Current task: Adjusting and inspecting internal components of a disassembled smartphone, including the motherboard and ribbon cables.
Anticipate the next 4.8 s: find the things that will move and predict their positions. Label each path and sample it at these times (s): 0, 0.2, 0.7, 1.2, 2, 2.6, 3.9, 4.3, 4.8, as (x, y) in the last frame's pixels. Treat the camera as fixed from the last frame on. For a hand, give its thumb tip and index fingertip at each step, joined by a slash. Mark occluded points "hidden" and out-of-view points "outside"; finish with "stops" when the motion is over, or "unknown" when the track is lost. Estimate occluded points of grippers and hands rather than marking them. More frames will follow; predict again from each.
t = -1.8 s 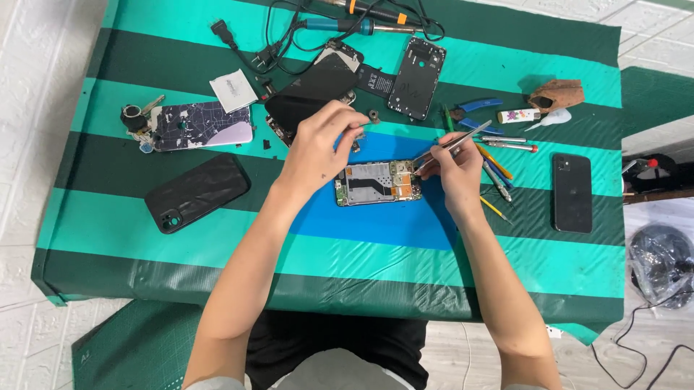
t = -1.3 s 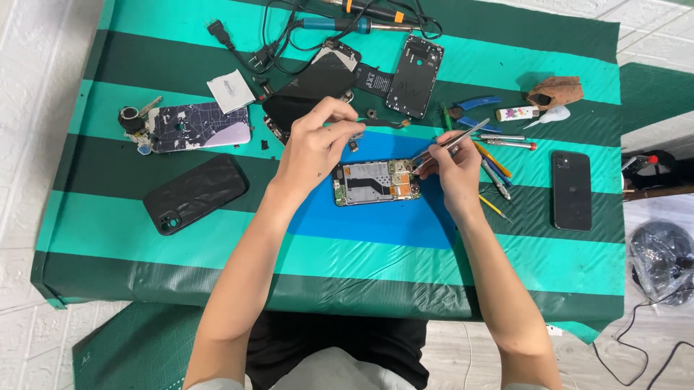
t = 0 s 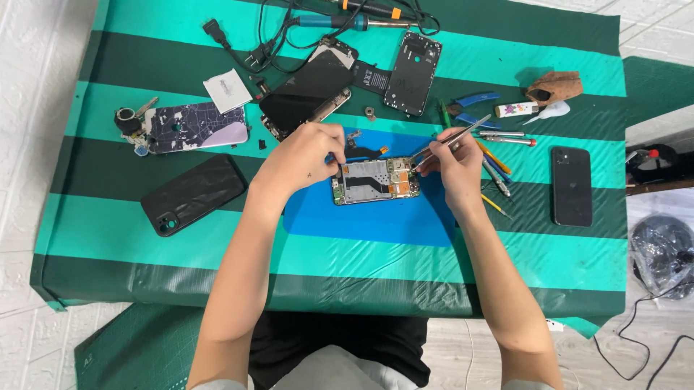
phone midframe with motherboard: (375, 181) (375, 181) (375, 181) (383, 183) (403, 186) (419, 177) (432, 157) (496, 128) (491, 127)
metal tweezers: (450, 142) (451, 141) (453, 142) (459, 139) (463, 139) (517, 135) hidden (501, 153) (494, 154)
phone display panel with flex cable: hidden hidden hidden hidden hidden hidden (428, 187) (428, 187) (411, 186)
left hand: (336, 157)/(336, 165) (329, 163)/(330, 171) (346, 156)/(344, 159) (370, 210)/(370, 164) (387, 211)/(394, 172) (394, 203)/(408, 159) (414, 189)/(397, 144) (395, 208)/(413, 143) (389, 213)/(411, 161)
right hand: (432, 142)/(434, 138) (432, 142)/(435, 138) (434, 141)/(435, 137) (441, 141)/(444, 136) (447, 138)/(450, 134) (500, 132)/(507, 131) (459, 181)/(436, 108) (552, 139)/(499, 116) (537, 141)/(508, 95)

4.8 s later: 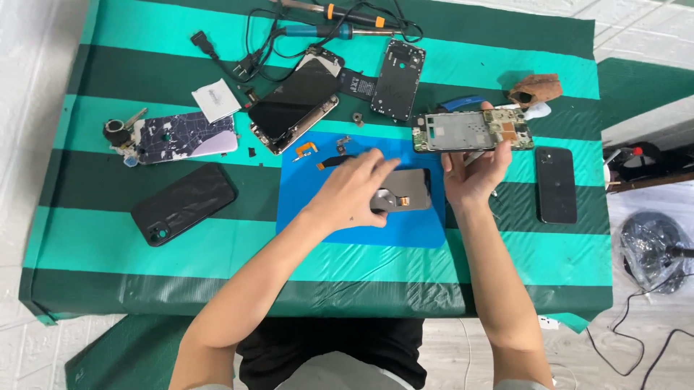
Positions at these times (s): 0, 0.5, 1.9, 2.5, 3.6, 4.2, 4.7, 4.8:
phone midframe with motherboard: (472, 130) (491, 125) (416, 163) (362, 112) (365, 117) (379, 132) (396, 146) (399, 149)
metal tweezers: (476, 156) (484, 155) hidden (459, 141) (486, 130) (459, 140) hidden hidden
phone display panel with flex cable: (395, 190) (348, 133) (291, 102) stops
left hand: (378, 217)/(396, 165) (354, 160)/(351, 101) (397, 175)/(399, 164) (364, 137)/(355, 110) (365, 142)/(359, 119) (377, 155)/(377, 135) (385, 164)/(392, 154) (385, 164)/(393, 154)
right hand: (515, 142)/(486, 99) (528, 142)/(495, 123) (450, 164)/(408, 125) (470, 129)/(445, 147) (485, 138)/(484, 115) (450, 137)/(444, 130) (412, 147)/(419, 141) (411, 149)/(421, 142)

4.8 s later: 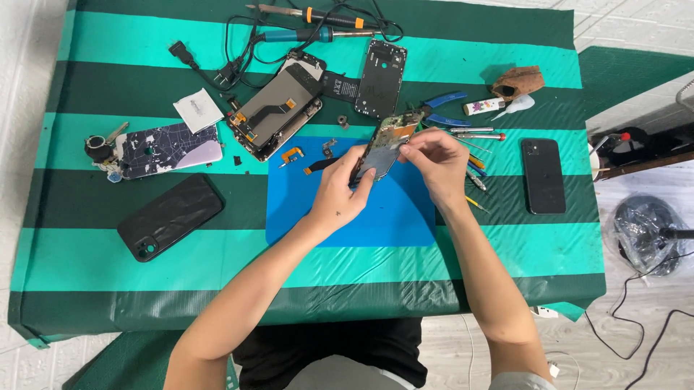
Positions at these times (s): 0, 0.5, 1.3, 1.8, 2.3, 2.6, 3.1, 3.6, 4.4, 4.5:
phone midframe with motherboard: (385, 148) (390, 152) (387, 152) (387, 148) (377, 141) (377, 141) (363, 131) (337, 114) (316, 108) (313, 108)
thin white antenna wire: hidden hidden hidden (407, 156) (401, 153) (399, 153) (389, 157) (403, 172) (372, 163) (365, 167)
left hand: (372, 164)/(379, 154) (377, 169)/(383, 163) (375, 173)/(380, 151) (372, 169)/(378, 151) (369, 165)/(370, 141) (369, 164)/(370, 140) (359, 157)/(358, 133) (339, 141)/(329, 116) (323, 135)/(315, 110) (322, 134)/(313, 111)
right hand: (398, 148)/(407, 141) (403, 146)/(412, 148) (405, 148)/(412, 149) (410, 147)/(417, 153) (413, 143)/(432, 124) (416, 140)/(441, 114) (412, 147)/(441, 118) (419, 146)/(452, 123) (398, 150)/(405, 136) (394, 153)/(400, 142)

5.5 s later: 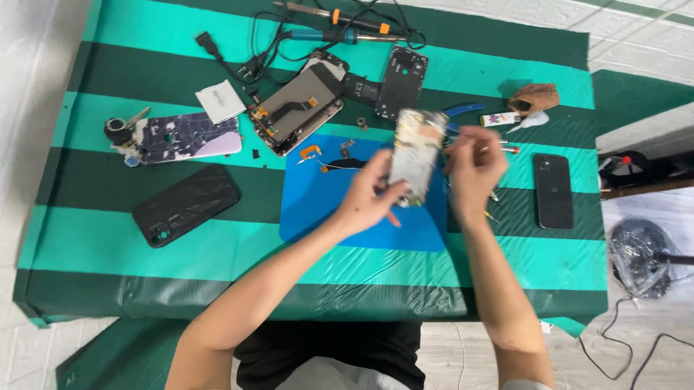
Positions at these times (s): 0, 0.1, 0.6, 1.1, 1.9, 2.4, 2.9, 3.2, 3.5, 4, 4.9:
phone midframe with motherboard: (415, 157) (430, 170) (415, 152) (416, 148) (411, 146) (428, 162) (417, 159) (424, 194) (415, 210) (425, 208) (407, 206)
dark-handled precision screwdriver: hidden hidden hidden hidden hidden hidden hidden hidden (483, 169) (473, 165) (499, 145)
left hand: (406, 185)/(405, 155) (417, 196)/(421, 165) (408, 180)/(408, 144) (403, 186)/(406, 142) (390, 167)/(395, 136) (404, 177)/(414, 151) (388, 165)/(400, 147) (406, 228)/(411, 176) (402, 236)/(413, 192) (416, 228)/(425, 183) (384, 232)/(390, 188)
right hand: (464, 138)/(460, 130) (482, 129)/(479, 121) (456, 156)/(454, 152) (438, 169)/(434, 160) (426, 172)/(429, 156) (483, 148)/(471, 130) (512, 142)/(504, 137) (500, 145)/(495, 144) (465, 165)/(467, 157) (463, 174)/(465, 152) (484, 157)/(523, 114)

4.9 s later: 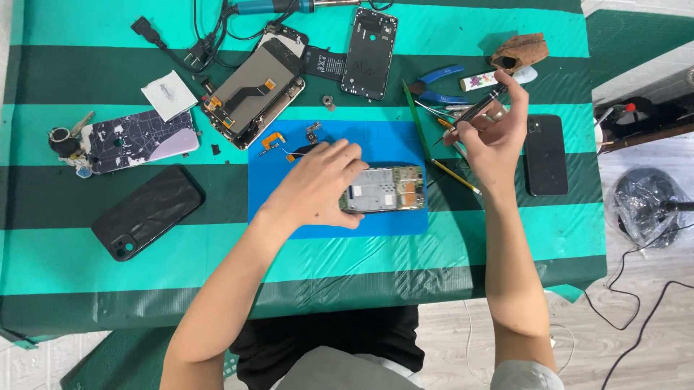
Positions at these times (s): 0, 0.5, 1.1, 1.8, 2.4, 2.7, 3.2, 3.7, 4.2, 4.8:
phone midframe with motherboard: (381, 190) (354, 187) (344, 183) (345, 180) (344, 180) (344, 181) (344, 179) (345, 179) (342, 182) (340, 184)
dark-handled precision screwdriver: (474, 112) (419, 148) (401, 160) (399, 160) (397, 161) (398, 161) (397, 165) (394, 163) stops
left hand: (359, 220)/(361, 172) (358, 214)/(358, 165) (370, 196)/(372, 164) stops
right hand: (460, 127)/(497, 73) (406, 157)/(423, 116) (392, 167)/(400, 141) (388, 168)/(396, 141) (386, 169)/(395, 143) (385, 169)/(394, 143) (386, 167)/(391, 149) (382, 164)/(381, 153) (380, 171)/(382, 162) (376, 174)/(388, 157)

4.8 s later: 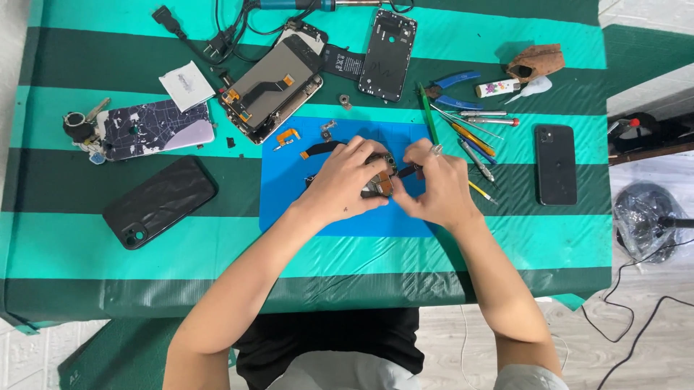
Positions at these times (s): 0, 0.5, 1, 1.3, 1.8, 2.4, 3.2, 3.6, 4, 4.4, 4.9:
dark-handled precision screwdriver: (408, 170) (412, 167) (415, 168) (413, 167) (412, 168) (415, 167) (414, 168) (421, 164) (429, 161) (440, 155) (440, 153)
left hand: (384, 199)/(384, 172) (384, 199)/(384, 171) (384, 199)/(383, 171) (384, 200)/(382, 174) (383, 200)/(384, 175) (385, 200)/(383, 173) (385, 200)/(382, 172) (384, 200)/(385, 172) (392, 189)/(383, 180) (382, 161)/(373, 165) (342, 124)/(341, 128)
right hand: (391, 175)/(405, 158) (403, 172)/(408, 157) (401, 163)/(410, 151) (397, 168)/(410, 148) (411, 182)/(406, 150) (405, 171)/(406, 151) (401, 171)/(426, 131) (411, 165)/(411, 144) (421, 159)/(428, 133) (432, 154)/(449, 128) (431, 150)/(444, 127)

